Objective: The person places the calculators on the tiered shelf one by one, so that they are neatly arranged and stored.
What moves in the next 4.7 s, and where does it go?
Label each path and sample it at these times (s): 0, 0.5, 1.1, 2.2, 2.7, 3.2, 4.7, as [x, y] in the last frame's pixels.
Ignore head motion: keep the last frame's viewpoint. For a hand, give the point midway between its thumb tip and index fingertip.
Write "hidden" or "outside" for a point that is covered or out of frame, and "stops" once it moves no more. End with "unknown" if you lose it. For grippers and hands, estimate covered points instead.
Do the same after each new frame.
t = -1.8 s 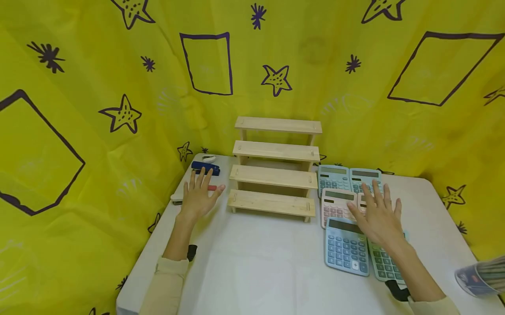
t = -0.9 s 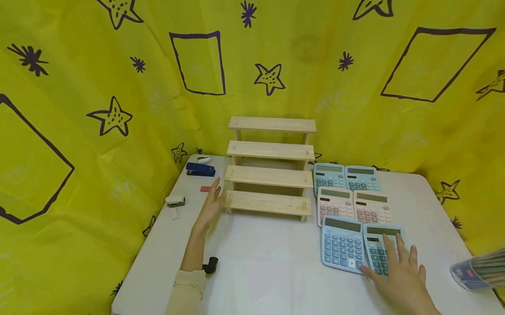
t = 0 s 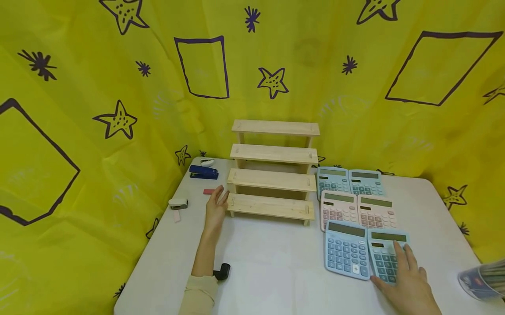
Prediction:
light teal calculator: [390, 255] [394, 251] [353, 189] [257, 120] [252, 119] stops
right hand: [387, 261] [395, 255] [353, 193] [255, 123] [249, 120] [281, 150] [338, 249]

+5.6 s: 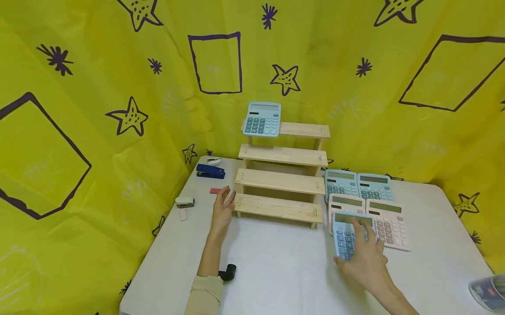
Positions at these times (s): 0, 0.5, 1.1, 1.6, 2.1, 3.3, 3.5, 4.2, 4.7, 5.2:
blue calculator: [354, 239] [346, 164] [311, 124] stops
pink calculator: [388, 225] [388, 225] [388, 225] [388, 225] [388, 225] [386, 223] [386, 224] [388, 214] [366, 193] [318, 177]
right hand: [349, 239] [343, 165] [305, 124] [304, 122] [334, 151] [382, 225] [382, 224] [387, 214] [363, 195] [318, 179]

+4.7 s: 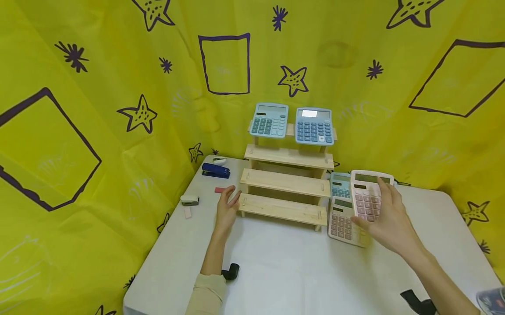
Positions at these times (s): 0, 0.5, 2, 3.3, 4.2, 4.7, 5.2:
pink calculator: [373, 197] [325, 179] [270, 151] stops
pink calculator: [347, 221] [347, 221] [347, 221] [350, 218] [351, 219] [358, 216] [337, 188]
right hand: [370, 199] [325, 182] [263, 150] [343, 220] [346, 221] [353, 218] [333, 192]

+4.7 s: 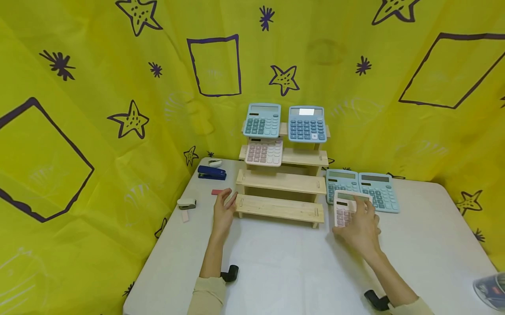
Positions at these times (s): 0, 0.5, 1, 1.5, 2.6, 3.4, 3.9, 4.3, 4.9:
pink calculator: [353, 212] [331, 185] [304, 169] [302, 155] stops
light teal calculator: [380, 192] [380, 192] [380, 192] [380, 192] [380, 192] [378, 192] [377, 192] [380, 191] [359, 194]
right hand: [349, 213] [327, 189] [299, 173] [295, 160] [339, 178] [375, 195] [376, 195] [381, 195] [361, 202]

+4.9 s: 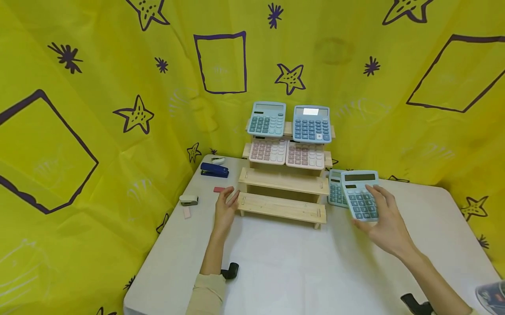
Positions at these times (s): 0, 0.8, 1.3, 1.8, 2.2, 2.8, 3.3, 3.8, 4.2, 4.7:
light teal calculator: [363, 196] [284, 195] [271, 183] [265, 177] stops
light teal calculator: [337, 189] [337, 189] [337, 189] [337, 189] [337, 189] [347, 189] [347, 189] [352, 195] [358, 198] [320, 203]
right hand: [365, 204] [286, 205] [264, 188] [263, 184] [310, 190] [346, 193] [344, 191] [350, 196] [355, 204] [316, 211]

